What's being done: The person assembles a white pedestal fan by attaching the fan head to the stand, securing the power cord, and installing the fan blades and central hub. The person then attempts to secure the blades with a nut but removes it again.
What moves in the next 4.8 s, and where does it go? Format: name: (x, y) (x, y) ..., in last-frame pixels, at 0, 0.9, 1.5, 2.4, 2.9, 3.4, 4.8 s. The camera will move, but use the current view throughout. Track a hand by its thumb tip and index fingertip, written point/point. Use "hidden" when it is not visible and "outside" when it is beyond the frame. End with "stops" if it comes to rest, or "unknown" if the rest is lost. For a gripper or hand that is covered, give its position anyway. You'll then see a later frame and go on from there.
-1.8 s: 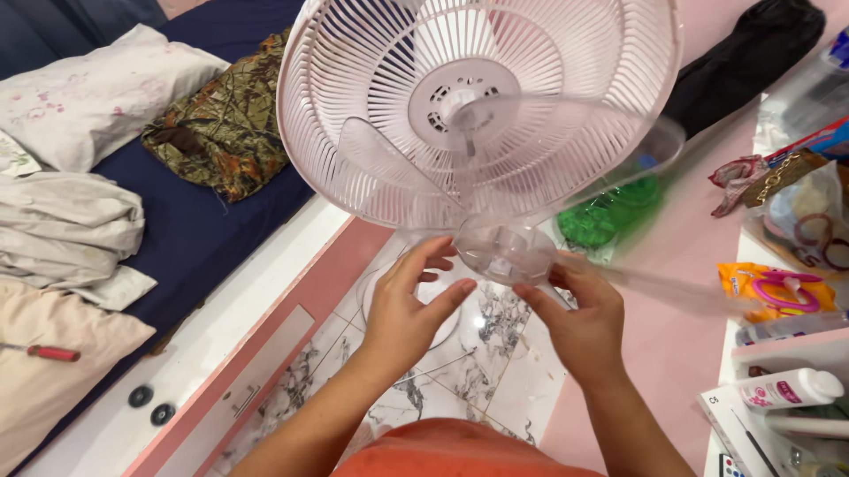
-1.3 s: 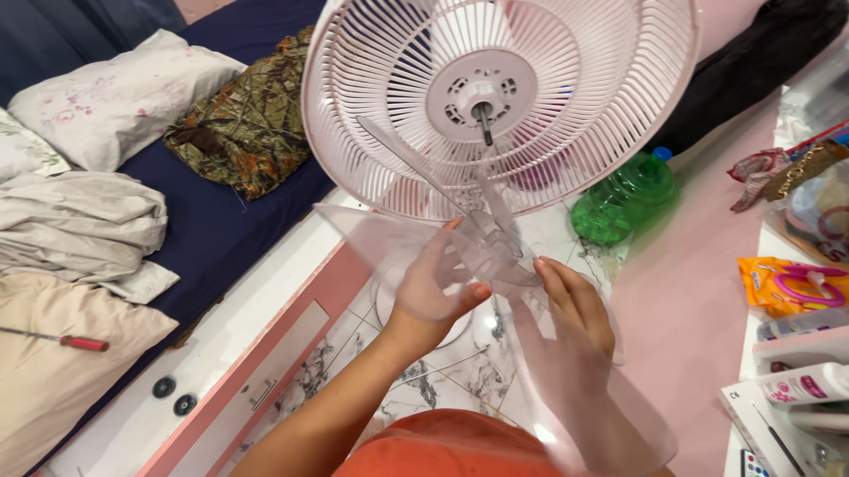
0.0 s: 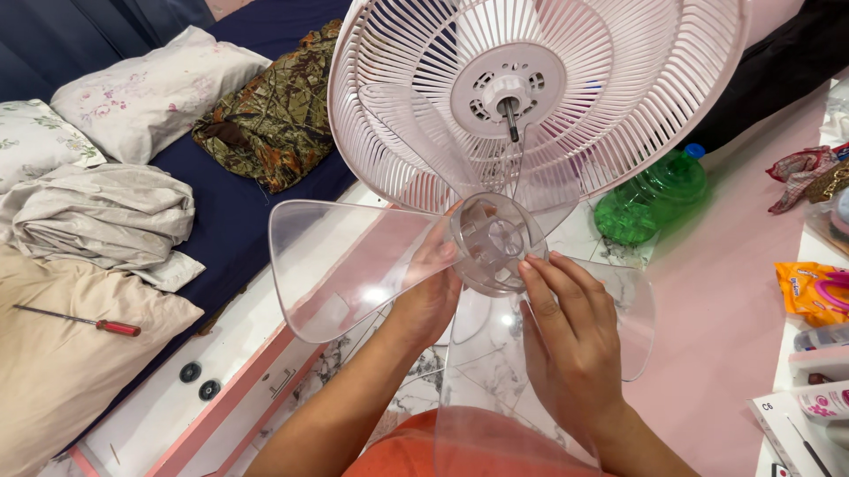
clear plastic fan blade: (495, 242) (515, 186) (518, 153) (521, 139) (518, 137) (516, 136) (508, 127)
left hand: (452, 243)/(475, 202) (464, 212)/(447, 187) (493, 172)/(469, 149) (495, 162)/(472, 137) (491, 160)/(468, 133) (489, 158)/(470, 131) (474, 174)/(438, 143)
right hand: (527, 307)/(526, 262) (575, 194)/(552, 189) (569, 154)/(539, 151) (570, 136)/(545, 133) (567, 137)/(546, 135) (564, 139)/(545, 136) (545, 142)/(556, 116)

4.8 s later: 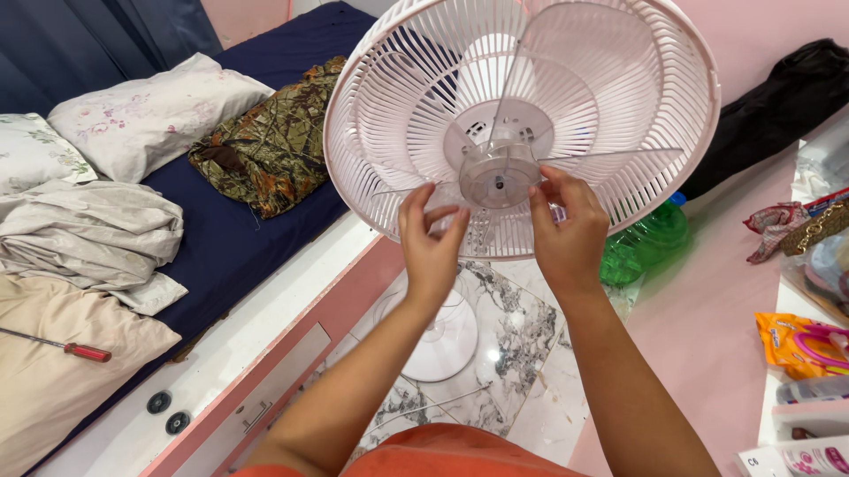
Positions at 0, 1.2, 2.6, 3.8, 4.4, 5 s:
clear plastic fan blade: (500, 175) (506, 170) (503, 171) (515, 166) stops
left hand: (467, 216)/(435, 185) (499, 221)/(475, 168) (500, 235)/(467, 177) (462, 249)/(428, 203) (306, 336)/(319, 313) (201, 390)/(221, 385)
right hand: (533, 191)/(543, 169) (493, 228)/(510, 207) (507, 225)/(542, 186) (513, 236)/(524, 204) (430, 249)/(398, 257) (278, 280)/(253, 302)

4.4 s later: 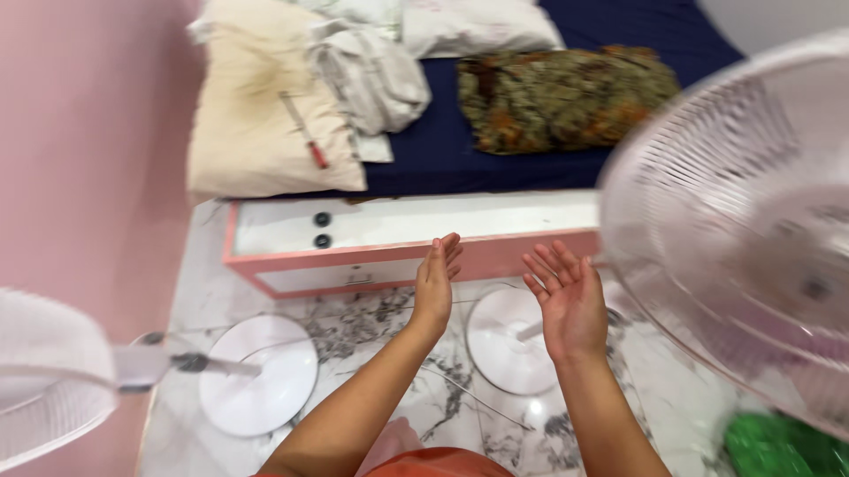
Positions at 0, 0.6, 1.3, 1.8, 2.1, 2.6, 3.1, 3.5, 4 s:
round dark gray blade nut: (322, 241) (322, 241) (333, 242) (333, 248) (355, 207) (425, 119) (509, 163) (631, 288) (761, 338)
left hand: (434, 242)/(453, 235) (344, 223)/(354, 231) (340, 251)/(324, 251) (339, 258)/(329, 253) (367, 216)/(359, 215) (446, 145)/(447, 136) (509, 174)/(531, 167) (616, 276)/(655, 273) (678, 279)/(697, 256)
right hand: (587, 259)/(552, 243) (445, 189)/(417, 191) (406, 191)/(386, 193) (414, 195)/(394, 197) (422, 190)/(402, 193) (474, 161)/(463, 155) (529, 205)/(527, 190) (631, 318)/(647, 283) (726, 356)/(775, 340)

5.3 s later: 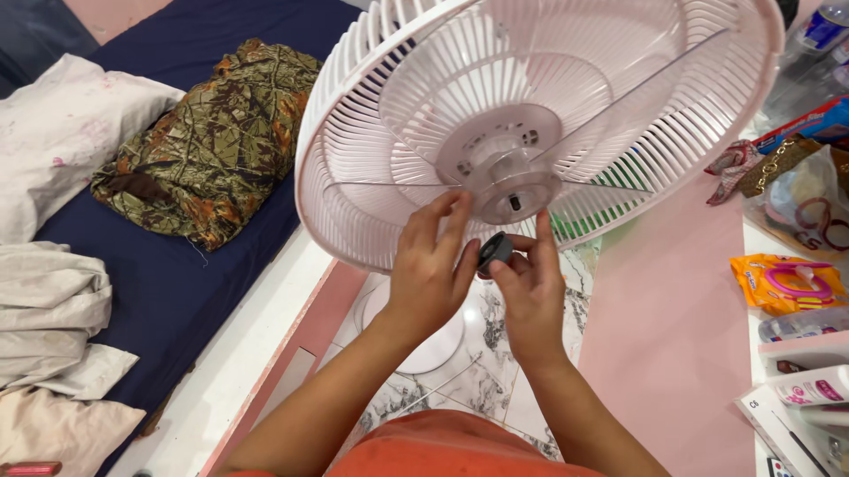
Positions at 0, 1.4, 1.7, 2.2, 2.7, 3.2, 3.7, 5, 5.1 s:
round dark gray blade nut: (494, 254) (513, 214) (514, 213) (515, 217) (512, 216) stops
left hand: (475, 242)/(466, 196) (471, 241)/(470, 193) (471, 239)/(469, 193) (491, 245)/(469, 195) (489, 234)/(467, 192) (490, 233)/(466, 192) (498, 262)/(487, 240) (461, 215)/(494, 236) (461, 221)/(502, 234)
right hand: (496, 265)/(537, 214) (491, 230)/(523, 203) (494, 226)/(531, 201) (515, 207)/(537, 225) (545, 207)/(523, 253) (524, 221)/(537, 204) (527, 221)/(535, 228) (491, 232)/(530, 206) (490, 230)/(532, 207)

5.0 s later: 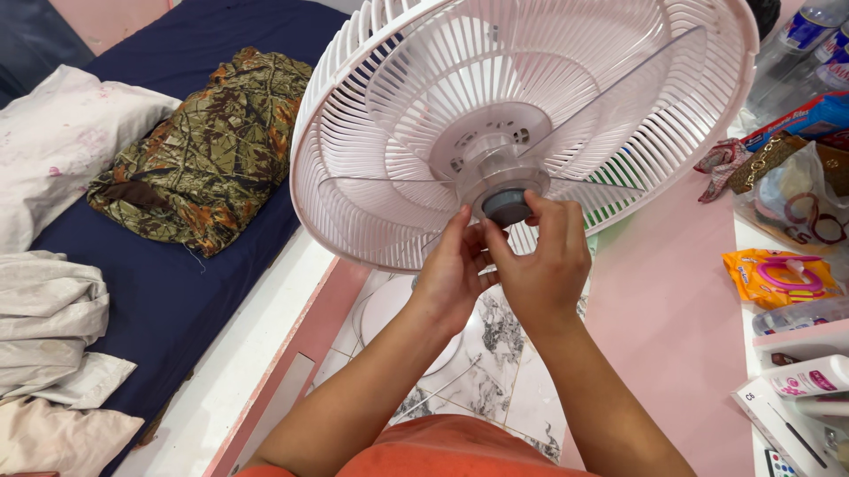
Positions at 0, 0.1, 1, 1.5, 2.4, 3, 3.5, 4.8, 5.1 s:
left hand: (462, 208)/(494, 230) (462, 214)/(502, 227) (476, 220)/(504, 227) (477, 215)/(495, 228) (481, 220)/(508, 231) (475, 217)/(490, 228) (474, 225)/(497, 230) (438, 225)/(434, 211) (471, 216)/(454, 173)
right hand: (491, 224)/(530, 197) (490, 222)/(531, 198) (522, 198)/(517, 229) (522, 202)/(524, 234) (513, 206)/(529, 232) (492, 228)/(532, 198) (503, 214)/(528, 217) (495, 225)/(529, 190) (493, 226)/(529, 186)

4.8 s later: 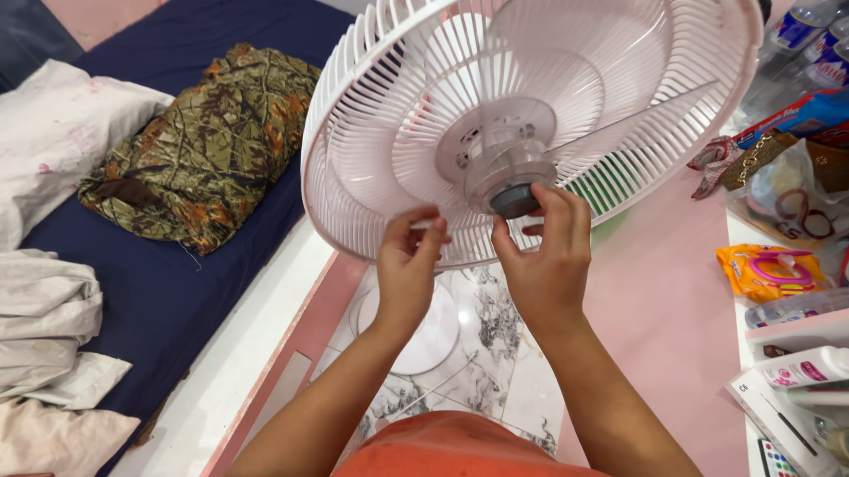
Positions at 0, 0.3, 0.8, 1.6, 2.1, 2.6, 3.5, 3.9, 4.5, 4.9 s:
round dark gray blade nut: (516, 200) (515, 200) (520, 198) (527, 205) (520, 204) (517, 203) (513, 199) (499, 219) (513, 225) (530, 213)
left hand: (441, 221)/(436, 208) (475, 211)/(457, 169) (485, 202)/(476, 176) (491, 202)/(479, 178) (509, 224)/(465, 174) (508, 221)/(468, 174) (467, 182)/(476, 173) (469, 183)/(471, 173) (489, 208)/(470, 171) (494, 214)/(472, 175)
right hand: (499, 221)/(533, 186) (496, 221)/(533, 182) (499, 215)/(540, 179) (553, 183)/(526, 231) (555, 186)/(517, 233) (515, 224)/(534, 184) (507, 187)/(518, 222) (517, 208)/(512, 235) (513, 236)/(531, 205) (522, 238)/(559, 201)

